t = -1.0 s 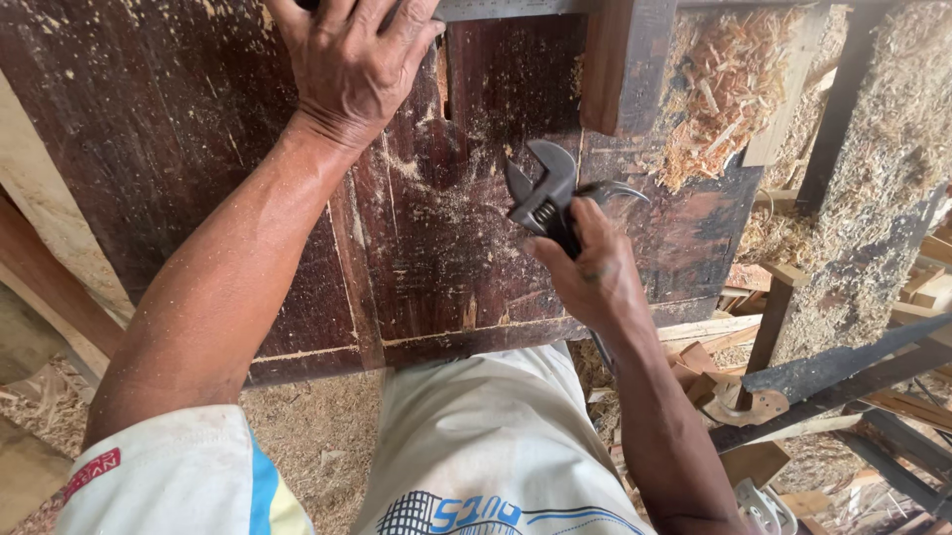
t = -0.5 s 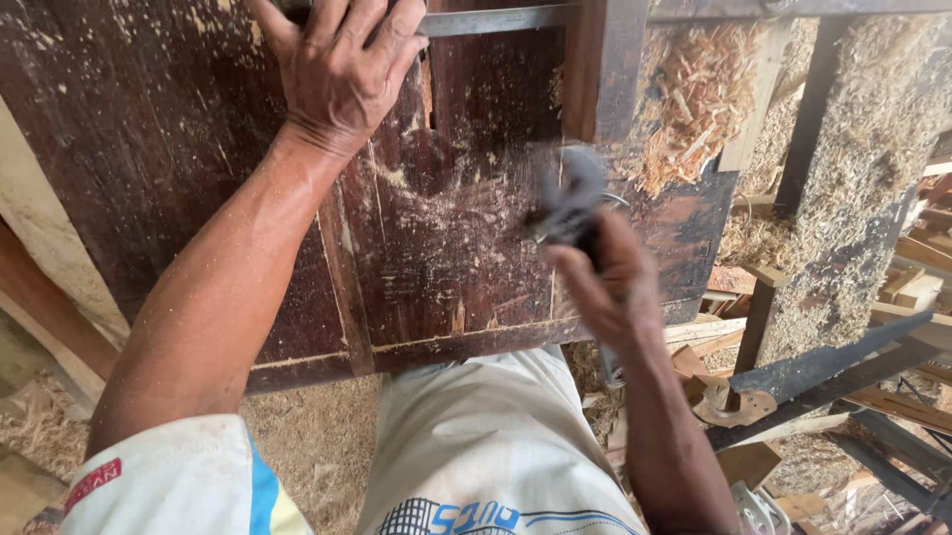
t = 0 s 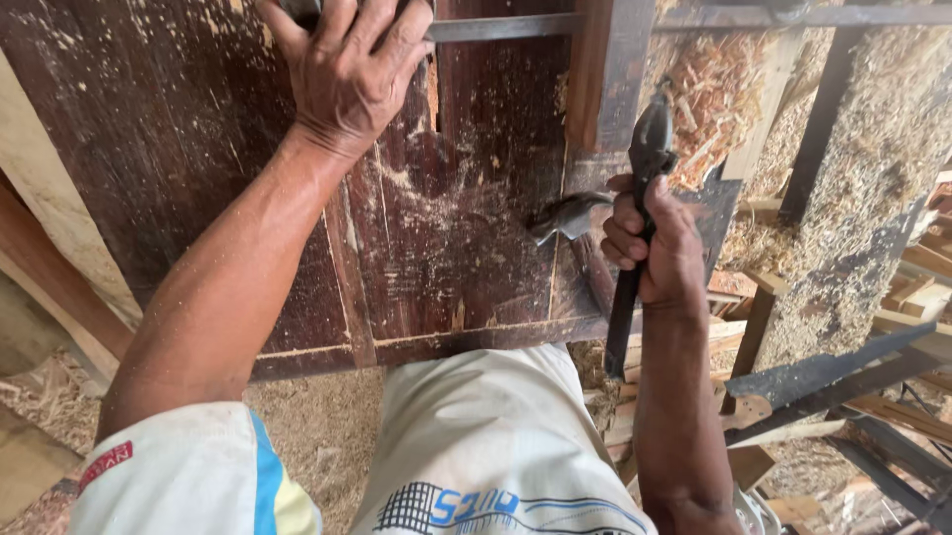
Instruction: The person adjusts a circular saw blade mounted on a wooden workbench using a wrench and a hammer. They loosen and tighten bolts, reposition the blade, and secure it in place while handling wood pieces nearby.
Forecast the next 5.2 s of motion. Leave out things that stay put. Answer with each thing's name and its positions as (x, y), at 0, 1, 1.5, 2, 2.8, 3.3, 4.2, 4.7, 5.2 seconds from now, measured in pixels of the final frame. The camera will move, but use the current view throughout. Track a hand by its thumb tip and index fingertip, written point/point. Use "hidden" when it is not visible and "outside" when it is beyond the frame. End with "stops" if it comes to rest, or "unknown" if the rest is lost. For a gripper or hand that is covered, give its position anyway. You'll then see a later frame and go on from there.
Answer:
adjustable wrench: (637, 223) (885, 40) outside (705, 105) (871, 89) (927, 43) (850, 30) outside outside
metal try square: (454, 30) (444, 34) (441, 55) (415, 32) (442, 48) (433, 56) (402, 69) (409, 108) (413, 68)
left hand: (415, 49)/(415, 28) (417, 45)/(417, 26) (420, 57)/(420, 27) (402, 41)/(394, 27) (416, 62)/(409, 42) (398, 78)/(388, 62) (415, 116)/(385, 67) (412, 137)/(383, 80) (414, 113)/(390, 47)
right hand: (656, 188)/(612, 198) (865, 24)/(852, 36) outside (716, 84)/(706, 94) (856, 66)/(851, 113) (848, 21)/(898, 59) (865, 54)/(815, 95) outside outside

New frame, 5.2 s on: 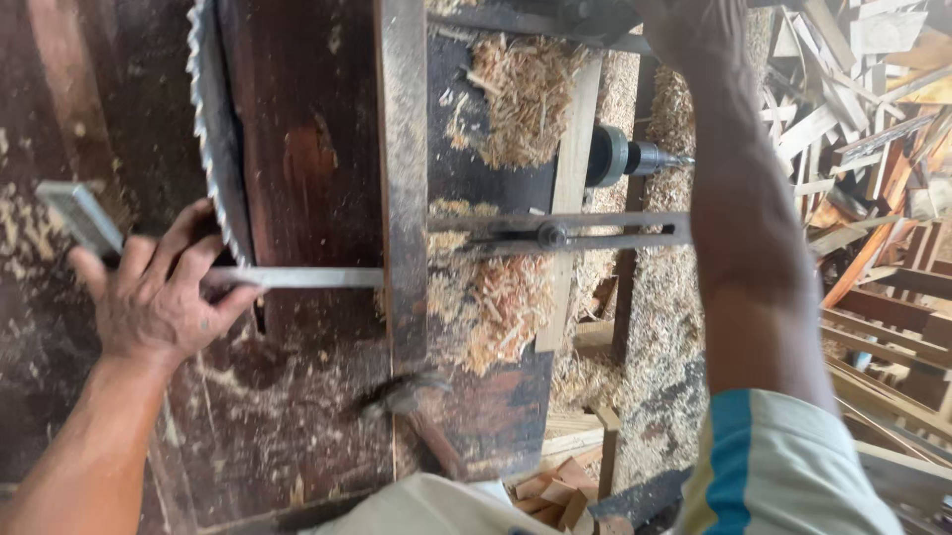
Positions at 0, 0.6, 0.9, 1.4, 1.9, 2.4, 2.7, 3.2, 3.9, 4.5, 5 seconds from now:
adjustable wrench: (625, 15) (658, 159) (644, 266) (639, 223) (624, 265) (592, 361) outside (498, 470) (492, 390) (493, 364) (500, 367)
metal try square: (238, 276) (237, 256) (240, 269) (242, 273) (229, 280) (203, 294) (287, 369) (573, 398) (624, 380) stops
left hand: (247, 309)/(214, 259) (264, 298)/(216, 267) (249, 292)/(207, 267) (232, 293)/(193, 270) (242, 296)/(192, 276) (213, 302)/(162, 303) (276, 361)/(241, 339) (554, 448)/(559, 394) (587, 420)/(569, 384) (598, 422)/(585, 392) (593, 424)/(584, 390)
right hand: outside/(644, 1) (652, 167)/(660, 187) (615, 273)/(638, 257) (609, 229)/(642, 225) (614, 236)/(630, 266) (579, 387)/(579, 385) outside (524, 461)/(511, 459) (503, 388)/(490, 387) (504, 356)/(492, 354) (511, 367)/(499, 358)

